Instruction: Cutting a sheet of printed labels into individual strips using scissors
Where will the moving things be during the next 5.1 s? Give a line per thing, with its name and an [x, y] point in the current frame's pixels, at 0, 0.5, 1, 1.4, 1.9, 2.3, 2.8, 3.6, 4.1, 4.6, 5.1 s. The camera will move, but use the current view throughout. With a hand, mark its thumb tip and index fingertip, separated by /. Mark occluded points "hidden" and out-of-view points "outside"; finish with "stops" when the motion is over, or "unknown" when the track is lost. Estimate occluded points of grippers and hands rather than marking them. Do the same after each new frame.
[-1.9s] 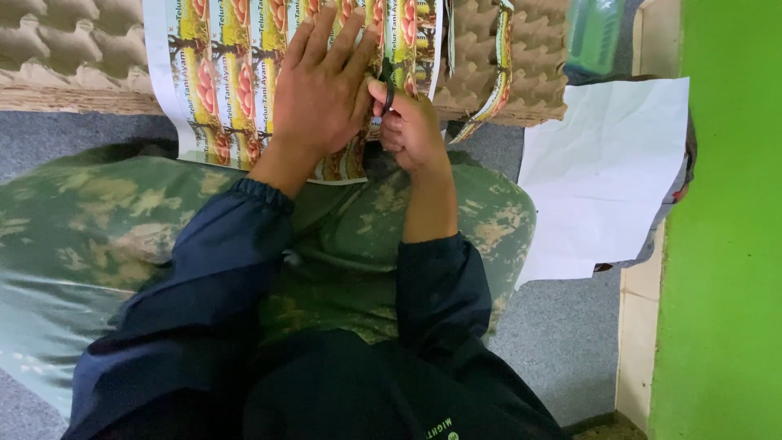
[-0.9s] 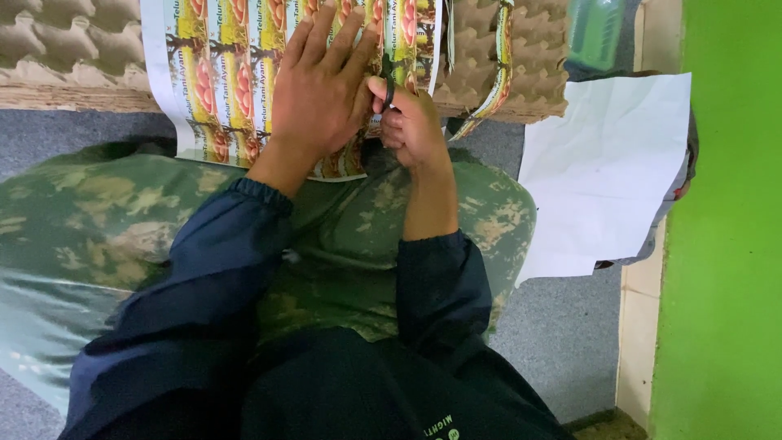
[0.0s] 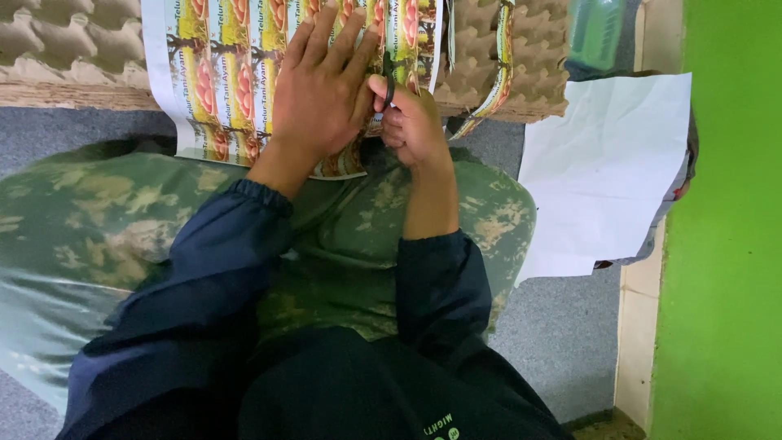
left hand: [379, 81]/[375, 29] [372, 56]/[371, 1] [376, 57]/[371, 6] [374, 58]/[371, 8] [374, 62]/[370, 12] [374, 64]/[371, 17] [373, 66]/[370, 15] [373, 76]/[375, 28] stops

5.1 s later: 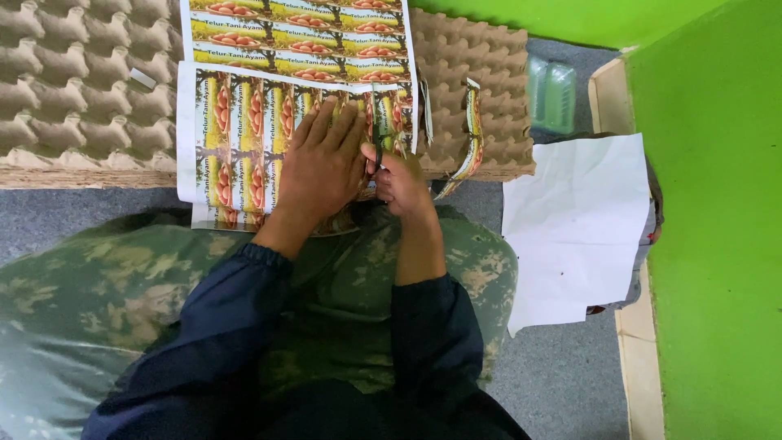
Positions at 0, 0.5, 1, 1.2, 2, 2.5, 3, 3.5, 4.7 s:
black-handled scissors: [376, 138] [378, 138] [390, 143] [383, 162] [541, 188] [435, 223] [539, 153] [576, 123] [465, 106]
sheet of printed labels: [293, 143] [287, 143] [283, 144] [274, 146] [272, 166] [272, 166] [276, 158] [276, 157] [274, 145]
strip of printed labels: hidden hidden [403, 142] [400, 151] [352, 141] [367, 197] [495, 156] [540, 114] [489, 133]
left hand: [366, 148]/[363, 114] [368, 150]/[365, 114] [358, 132]/[373, 138] [369, 141]/[376, 143] [347, 151]/[365, 165] [341, 181]/[348, 202] [329, 204]/[336, 184] [243, 195]/[250, 180] [220, 154]/[147, 135]
right hand: [364, 143]/[367, 171] [367, 146]/[368, 172] [382, 172]/[382, 193] [380, 195]/[382, 213] [507, 245]/[486, 191] [393, 238]/[423, 215] [500, 141]/[525, 151] [557, 102]/[574, 117] [442, 129]/[453, 91]

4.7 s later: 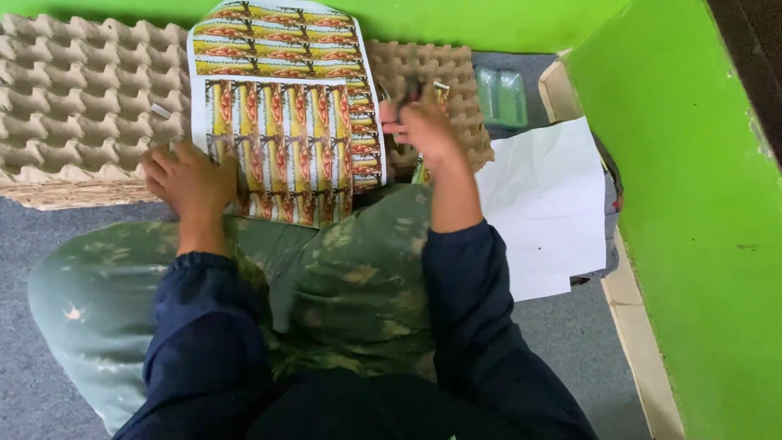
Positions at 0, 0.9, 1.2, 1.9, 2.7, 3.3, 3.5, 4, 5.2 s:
black-handled scissors: [412, 88] [403, 86] [383, 83] [376, 103] [375, 99] [370, 100] [372, 99] [372, 102] [322, 145]
sheet of printed labels: [274, 149] [277, 93] [275, 107] [274, 94] [276, 97] [267, 77] [273, 75] [271, 74] [256, 64]
left hand: [231, 150]/[175, 142] [205, 89]/[180, 102] [206, 72]/[202, 75] [200, 53]/[194, 52] [350, 175]/[345, 192] [317, 137]/[328, 152] [308, 122]/[330, 150] [320, 126]/[334, 159] [299, 108]/[310, 142]
right hand: [396, 105]/[403, 80] [374, 94]/[393, 85] [354, 94]/[367, 87] [344, 114]/[363, 104] [347, 126]/[366, 106] [334, 117]/[362, 99] [337, 115]/[364, 96] [342, 108]/[365, 94] [290, 155]/[305, 178]

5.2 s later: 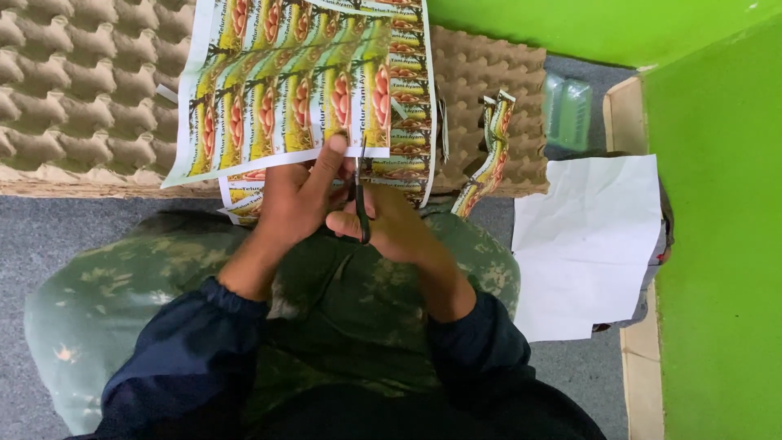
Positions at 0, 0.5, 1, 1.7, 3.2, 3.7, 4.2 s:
left hand: [339, 150]/[345, 188] [343, 159]/[333, 201] [350, 152]/[333, 208] [352, 154]/[332, 207] [349, 153]/[326, 208] [350, 158]/[330, 205] [347, 154]/[334, 200]
right hand: [320, 207]/[332, 221] [335, 198]/[345, 237] [324, 212]/[349, 242] [329, 205]/[337, 238] [317, 224]/[359, 245] [334, 208]/[330, 235] [336, 201]/[351, 242]

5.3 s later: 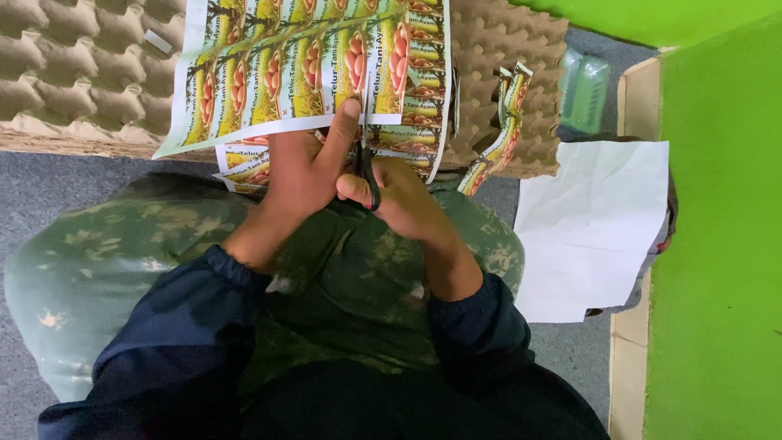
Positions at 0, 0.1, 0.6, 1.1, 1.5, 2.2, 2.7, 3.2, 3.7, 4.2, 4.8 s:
left hand: [352, 112]/[333, 166] [352, 111]/[335, 165] [368, 113]/[345, 171] [352, 116]/[344, 161] [339, 114]/[332, 157] [340, 121]/[337, 158] [334, 119]/[328, 168] [339, 113]/[328, 162] [336, 118]/[327, 164] [336, 114]/[324, 165] [329, 103]/[321, 99]
right hand: [338, 183]/[382, 207] [340, 181]/[375, 216] [346, 174]/[375, 218] [347, 172]/[378, 222] [329, 175]/[351, 217] [328, 178]/[356, 218] [326, 175]/[361, 219] [320, 173]/[356, 215] [321, 176]/[351, 212] [318, 178]/[365, 213] [320, 179]/[337, 211]

